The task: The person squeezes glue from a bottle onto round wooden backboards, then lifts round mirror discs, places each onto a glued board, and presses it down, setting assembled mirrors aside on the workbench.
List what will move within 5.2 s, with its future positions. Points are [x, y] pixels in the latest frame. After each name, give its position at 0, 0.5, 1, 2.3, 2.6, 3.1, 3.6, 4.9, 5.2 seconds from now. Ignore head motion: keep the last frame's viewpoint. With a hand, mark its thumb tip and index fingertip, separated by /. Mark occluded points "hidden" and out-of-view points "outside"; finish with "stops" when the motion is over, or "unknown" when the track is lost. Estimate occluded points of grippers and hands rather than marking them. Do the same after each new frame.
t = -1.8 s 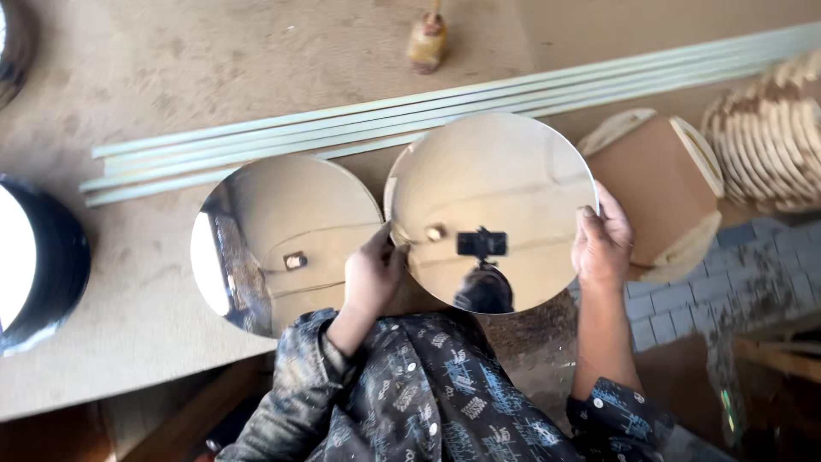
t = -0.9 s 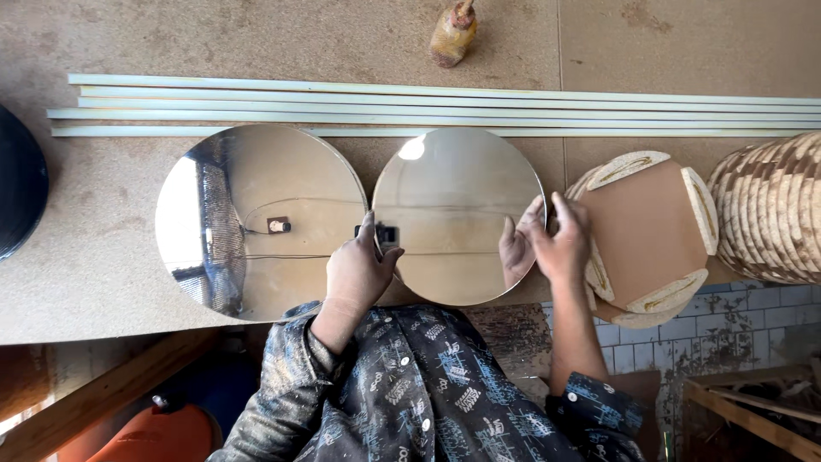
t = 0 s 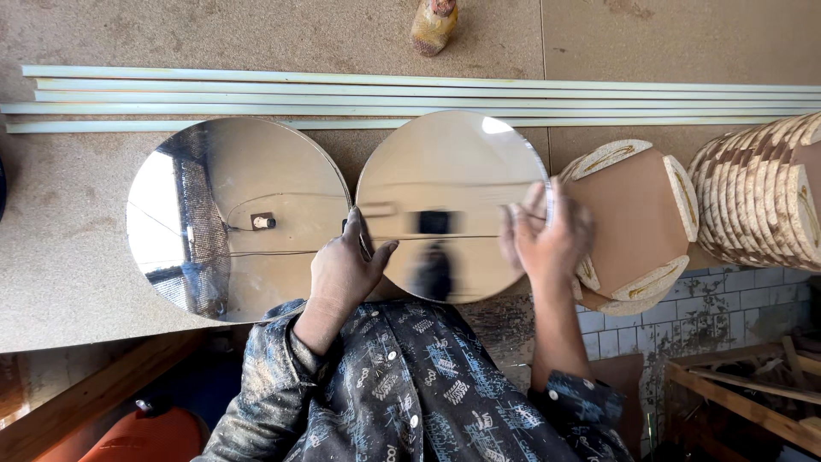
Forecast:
round mirror disc: [453, 207] [446, 206] [447, 207] [393, 208] stops
round mirror disc: hidden hidden hidden hidden [198, 220] [557, 228] [567, 217] [604, 221] [580, 226]
left hand: [394, 247]/[348, 208] [394, 222]/[359, 182] [453, 151]/[443, 128] outside [151, 288]/[164, 274] [467, 180]/[510, 157] [519, 169]/[529, 147] [577, 211]/[558, 160] [543, 177]/[531, 140]
right hand: [516, 209]/[549, 184] [484, 243]/[520, 203] [451, 305]/[457, 284] [116, 302]/[138, 229] [347, 265]/[370, 212] [575, 302]/[613, 293] [568, 281]/[613, 286] [597, 295]/[631, 288] [590, 291]/[628, 289]

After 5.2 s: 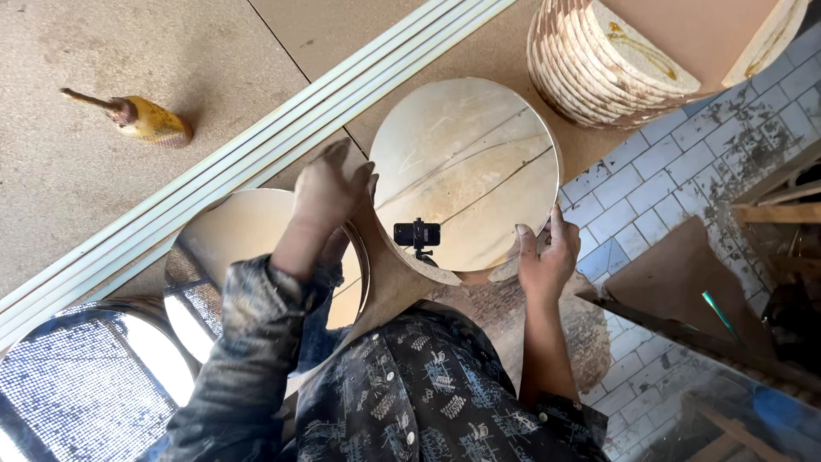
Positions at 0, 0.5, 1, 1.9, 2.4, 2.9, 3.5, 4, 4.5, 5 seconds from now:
round mirror disc: [464, 175] [474, 169] [275, 177] [249, 272] stops
round mirror disc: hidden hidden hidden outside outside outside [526, 75] outside [621, 9] [638, 2]
left hand: [374, 166]/[346, 135] [393, 147]/[385, 139] [125, 247]/[101, 215] [9, 433]/outside outside [29, 448]/[28, 413] [351, 73]/[361, 33] outside outside [550, 47]/[526, 41]
right hand: [518, 230]/[554, 205] [530, 226]/[562, 199] [382, 238]/[386, 192] [251, 328]/[252, 286] [198, 408]/[190, 374] [122, 431]/[119, 359] [623, 135]/[675, 81] [699, 43]/[741, 19] [706, 53]/[737, 36] [708, 49]/[738, 28]

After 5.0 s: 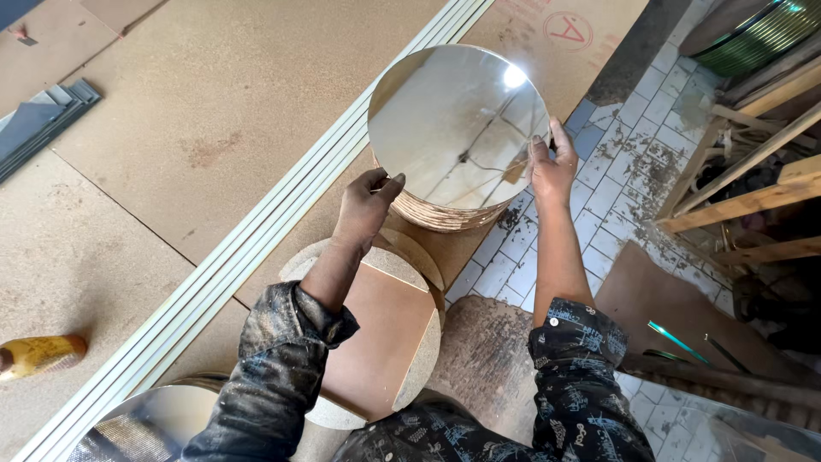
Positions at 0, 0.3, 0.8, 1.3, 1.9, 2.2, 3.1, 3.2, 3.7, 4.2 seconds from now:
round mirror disc: [458, 128] [462, 106] [456, 126] [460, 126] [470, 123] [468, 120] [459, 110] [391, 135] [202, 415] [238, 411]
left hand: [401, 178]/[388, 174] [413, 173]/[397, 154] [387, 139]/[370, 131] [401, 96]/[373, 71] [448, 65]/[446, 43] [437, 55]/[431, 27] [359, 103]/[360, 89] [280, 158]/[273, 130] outside outside
right hand: [535, 139]/[550, 118] [539, 131]/[551, 111] [532, 136]/[547, 116] [507, 168]/[548, 126] [462, 211]/[474, 180] [480, 199]/[503, 159] [541, 147]/[567, 120] [486, 173]/[506, 136] [287, 363]/[275, 339] [308, 353]/[302, 333]

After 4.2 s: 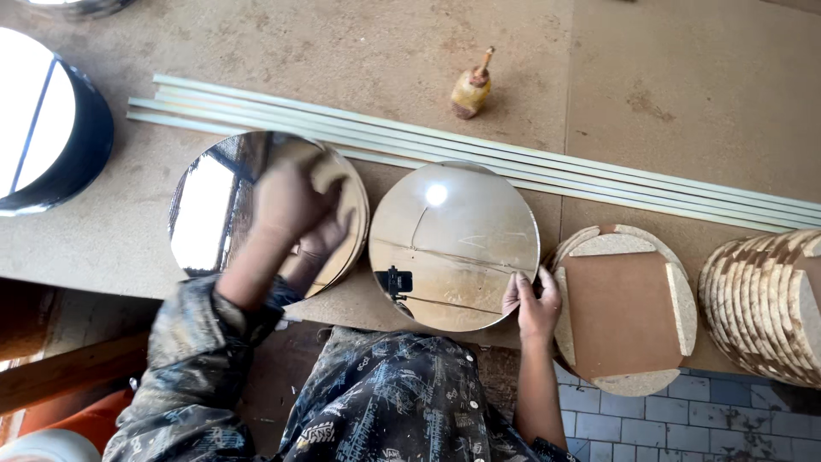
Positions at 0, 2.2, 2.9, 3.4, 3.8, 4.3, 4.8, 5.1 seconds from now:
round mirror disc: [454, 246] [418, 242] stops
round mirror disc on wooden backboard: [266, 216] [266, 216] [266, 216] [266, 216] [266, 216] [266, 216] [242, 220] [258, 223]
left hand: [334, 184]/[321, 164] [390, 317]/[369, 253] [428, 354]/[385, 313] [251, 357]/[200, 323] [106, 336]/[58, 308] [157, 190]/[145, 153] [239, 159]/[238, 142] [251, 163]/[252, 140]
right hand: [521, 274]/[526, 259] [538, 365]/[586, 363] [560, 318]/[591, 304] [492, 349]/[528, 331] [265, 364]/[295, 329] [254, 303]/[266, 279] [224, 303]/[268, 295] [253, 296]/[288, 290]

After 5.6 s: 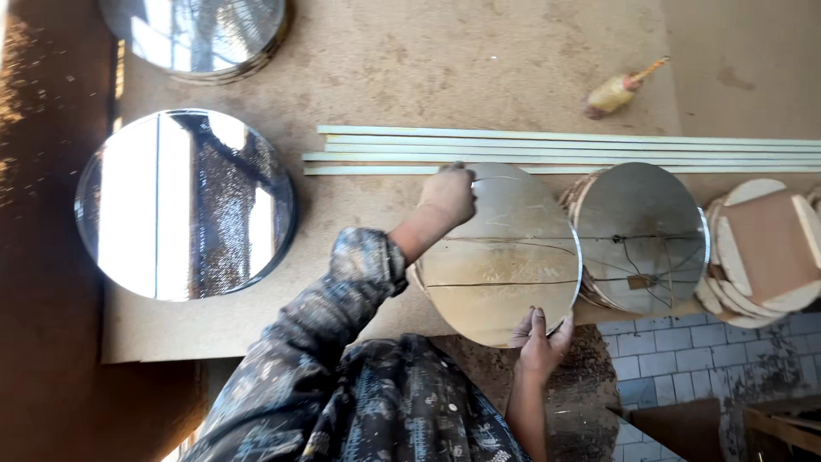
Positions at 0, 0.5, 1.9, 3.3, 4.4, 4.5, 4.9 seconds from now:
round mirror disc on wooden backboard: [498, 254] [491, 255] [500, 237] stops
round mirror disc: [177, 205] [177, 205] [376, 226] [260, 214] [254, 225] stops
left hand: [471, 200]/[467, 189] [464, 201]/[461, 195] [295, 292]/[290, 275] [169, 184]/[155, 162] [212, 156]/[215, 144] [209, 155]/[212, 142] [160, 176]/[149, 167]
right hand: [537, 311]/[564, 299] [537, 305]/[572, 296] [456, 254]/[459, 249] [292, 304]/[288, 240] [256, 326]/[238, 283] [254, 322]/[240, 271] [287, 194]/[307, 158]

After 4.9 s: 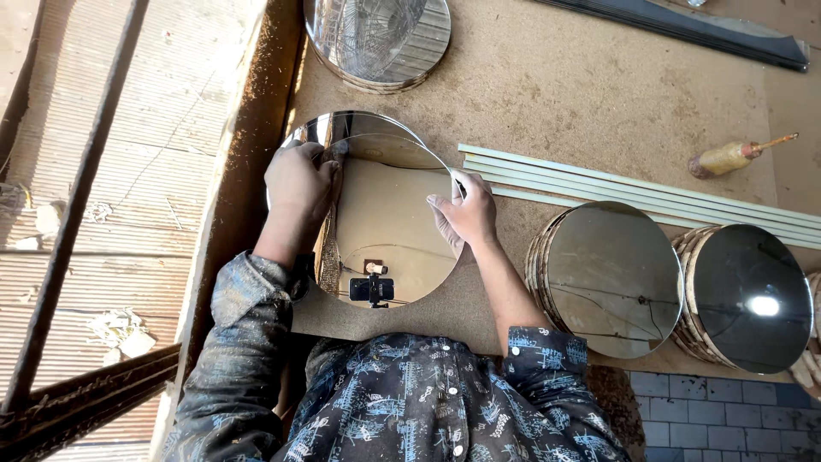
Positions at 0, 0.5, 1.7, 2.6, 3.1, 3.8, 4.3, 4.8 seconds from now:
left hand: [331, 165]/[323, 155] [340, 161]/[335, 140] [339, 288]/[291, 233] [352, 309]/[285, 240] [341, 290]/[276, 228] [359, 170]/[341, 146] [350, 175]/[321, 138] [320, 280]/[320, 277]
right hand: [429, 201]/[454, 171] [434, 201]/[458, 182] [461, 231]/[474, 191] [449, 229]/[461, 183] [444, 250]/[468, 190] [422, 301]/[456, 232] [437, 292]/[467, 222] [464, 195]/[458, 193]

